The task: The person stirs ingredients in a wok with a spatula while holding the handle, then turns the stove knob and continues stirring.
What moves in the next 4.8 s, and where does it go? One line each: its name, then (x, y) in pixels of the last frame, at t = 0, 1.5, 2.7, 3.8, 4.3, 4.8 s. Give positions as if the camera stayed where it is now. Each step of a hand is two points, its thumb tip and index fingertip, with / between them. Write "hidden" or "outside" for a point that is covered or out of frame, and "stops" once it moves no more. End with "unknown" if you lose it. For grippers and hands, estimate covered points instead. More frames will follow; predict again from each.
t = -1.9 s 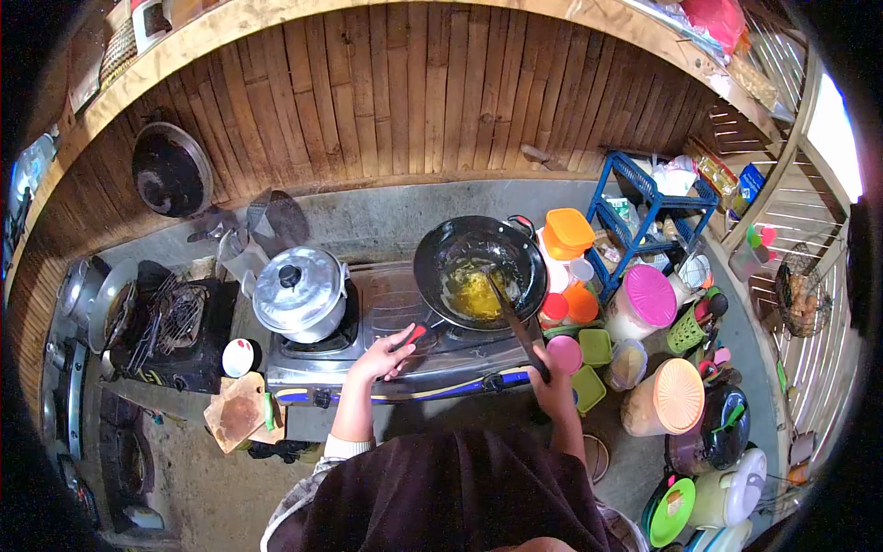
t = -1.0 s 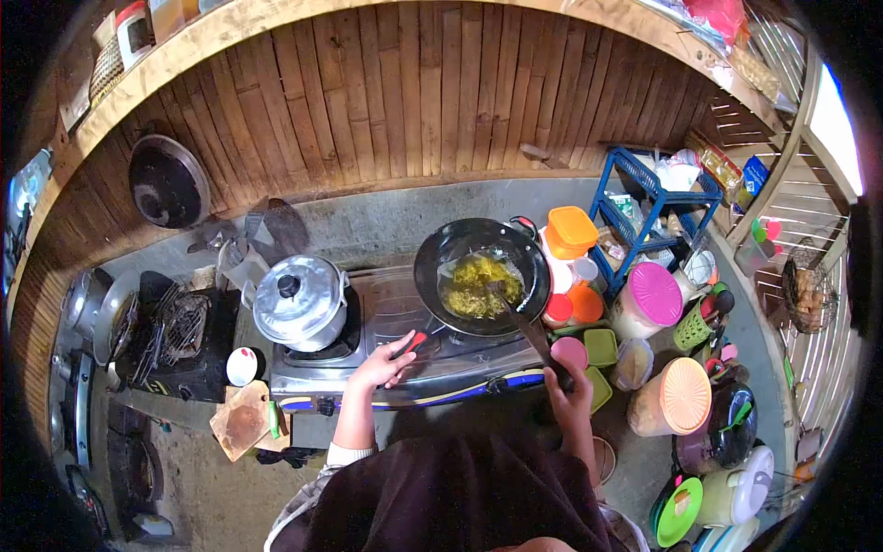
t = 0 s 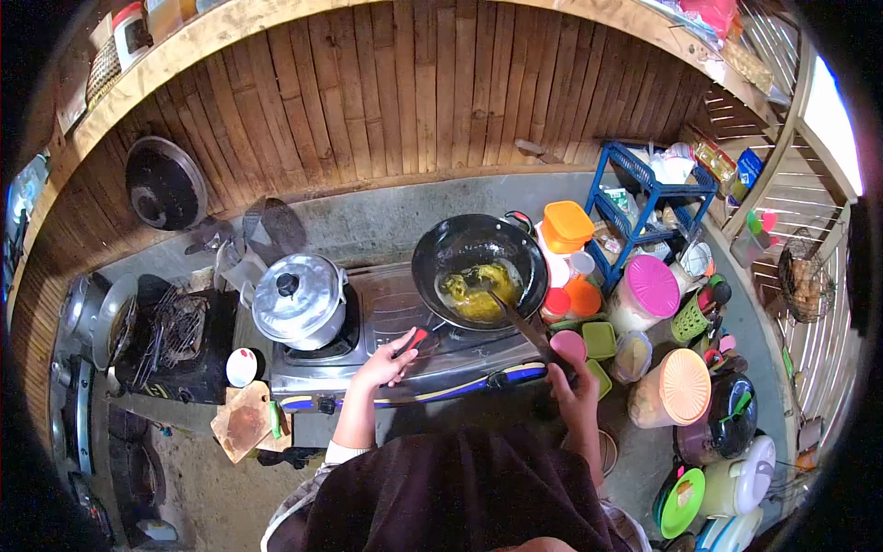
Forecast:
long dark-handled spatula: (528, 331) (521, 319) (512, 319) (553, 337) (543, 328) (512, 313)
right hand: (549, 367)/(555, 354) (528, 356)/(534, 334) (525, 367)/(531, 343) (616, 363)/(611, 351) (590, 357)/(591, 344) (526, 357)/(533, 339)

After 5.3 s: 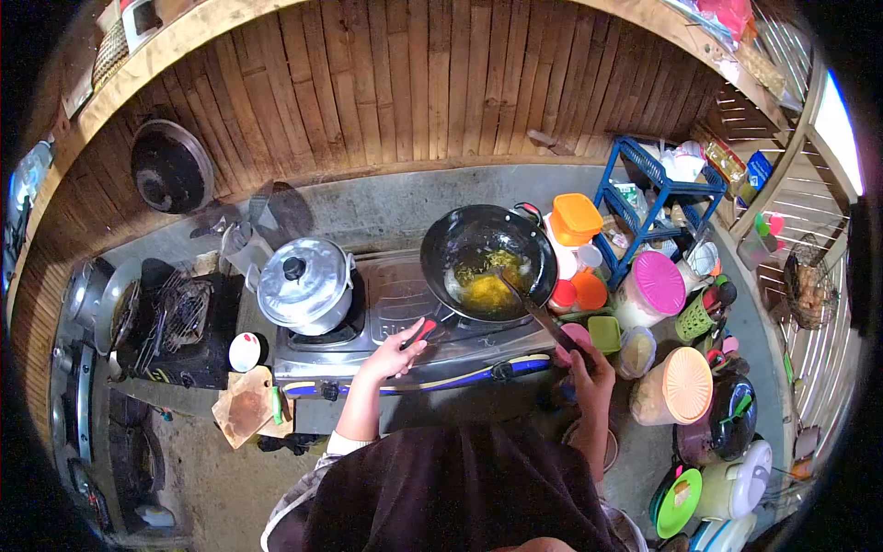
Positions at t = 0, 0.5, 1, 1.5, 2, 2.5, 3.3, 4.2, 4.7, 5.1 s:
long dark-handled spatula: (541, 316) (564, 329) (535, 310) (520, 302) (554, 318) (574, 328) (527, 301) (570, 322) (547, 312) (521, 300)
right hand: (572, 353)/(575, 343) (618, 354)/(615, 349) (570, 344)/(569, 334) (545, 338)/(550, 323) (605, 345)/(602, 340) (632, 354)/(627, 348) (550, 341)/(554, 326) (627, 352)/(625, 346) (593, 345)/(594, 338) (548, 335)/(554, 320)

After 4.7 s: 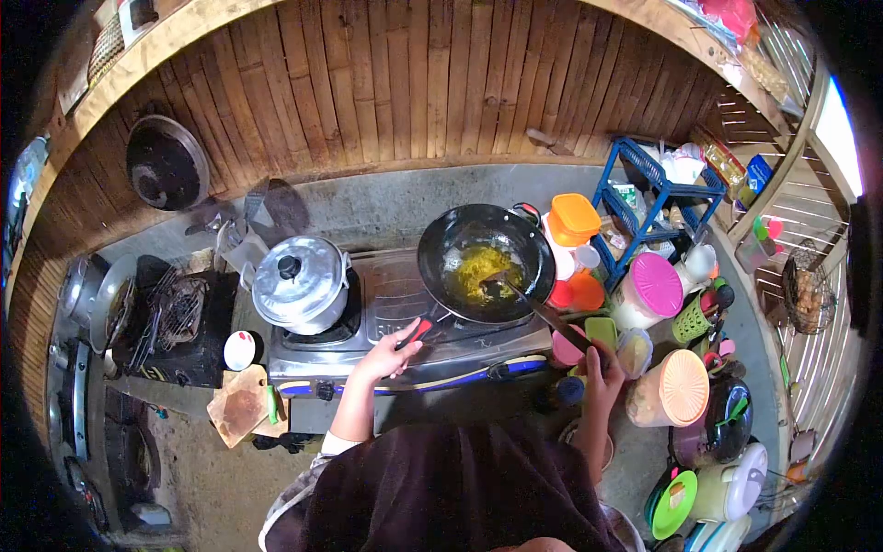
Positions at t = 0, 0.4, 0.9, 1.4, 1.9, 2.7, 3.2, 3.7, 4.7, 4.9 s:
long dark-handled spatula: (545, 313) (519, 301) (548, 311) (581, 323) (549, 319) (538, 307) (566, 323) (579, 329) (524, 297) (534, 307)
right hand: (591, 347)/(592, 340) (546, 337)/(552, 322) (594, 343)/(592, 335) (644, 358)/(639, 351) (603, 348)/(599, 341) (582, 339)/(579, 329) (628, 354)/(623, 345) (639, 358)/(635, 349) (545, 336)/(549, 318) (559, 339)/(561, 326)

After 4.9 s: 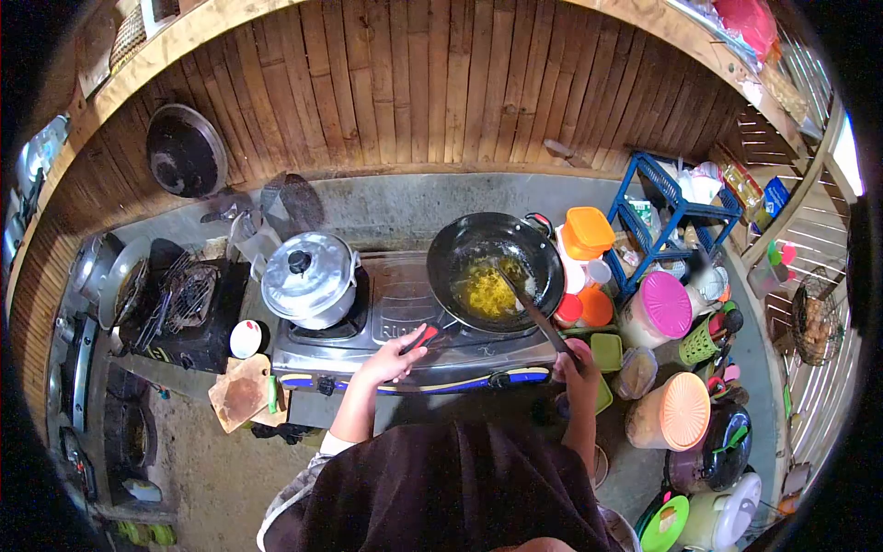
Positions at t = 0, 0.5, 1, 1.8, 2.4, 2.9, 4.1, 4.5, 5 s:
long dark-handled spatula: (539, 319) (558, 336) (580, 340) (531, 306) (550, 318) (573, 339) (523, 306) (546, 320) (571, 341)
right hand: (561, 353)/(565, 340) (623, 358)/(617, 357) (641, 362)/(634, 361) (552, 347)/(558, 330) (591, 356)/(593, 347) (631, 379)/(626, 373) (544, 345)/(551, 330) (581, 357)/(582, 348) (630, 373)/(626, 365)

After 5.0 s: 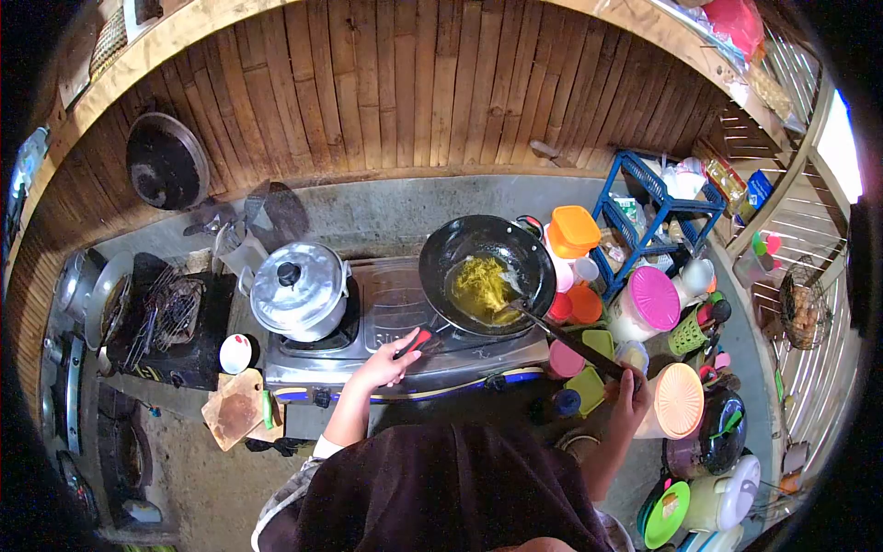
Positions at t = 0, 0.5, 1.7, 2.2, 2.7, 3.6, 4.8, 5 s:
long dark-handled spatula: (568, 341) (561, 340) (542, 316) (550, 333) (519, 322) (545, 324) (528, 315) (516, 311)
right hand: (628, 368)/(623, 361) (618, 368)/(615, 361) (569, 347)/(573, 334) (609, 363)/(601, 362) (561, 350)/(560, 342) (586, 354)/(588, 347) (568, 351)/(570, 339) (542, 352)/(546, 335)

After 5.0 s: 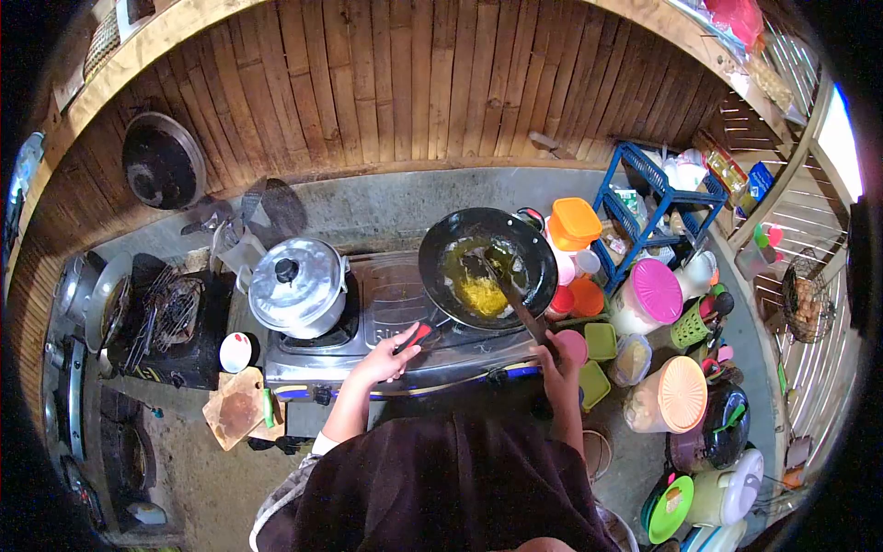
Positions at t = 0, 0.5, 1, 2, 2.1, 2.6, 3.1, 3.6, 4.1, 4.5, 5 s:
long dark-handled spatula: (517, 305) (541, 316) (567, 331) (535, 298) (533, 294) (547, 309) (569, 331) (580, 340) (549, 325) (525, 300) (539, 308)
right hand: (544, 346)/(548, 329) (575, 348)/(579, 335) (630, 353)/(626, 348) (573, 338)/(576, 327) (567, 334)/(570, 322) (585, 342)/(585, 331) (626, 363)/(622, 355) (645, 374)/(642, 364) (602, 360)/(601, 352) (558, 342)/(561, 329) (568, 342)/(572, 329)

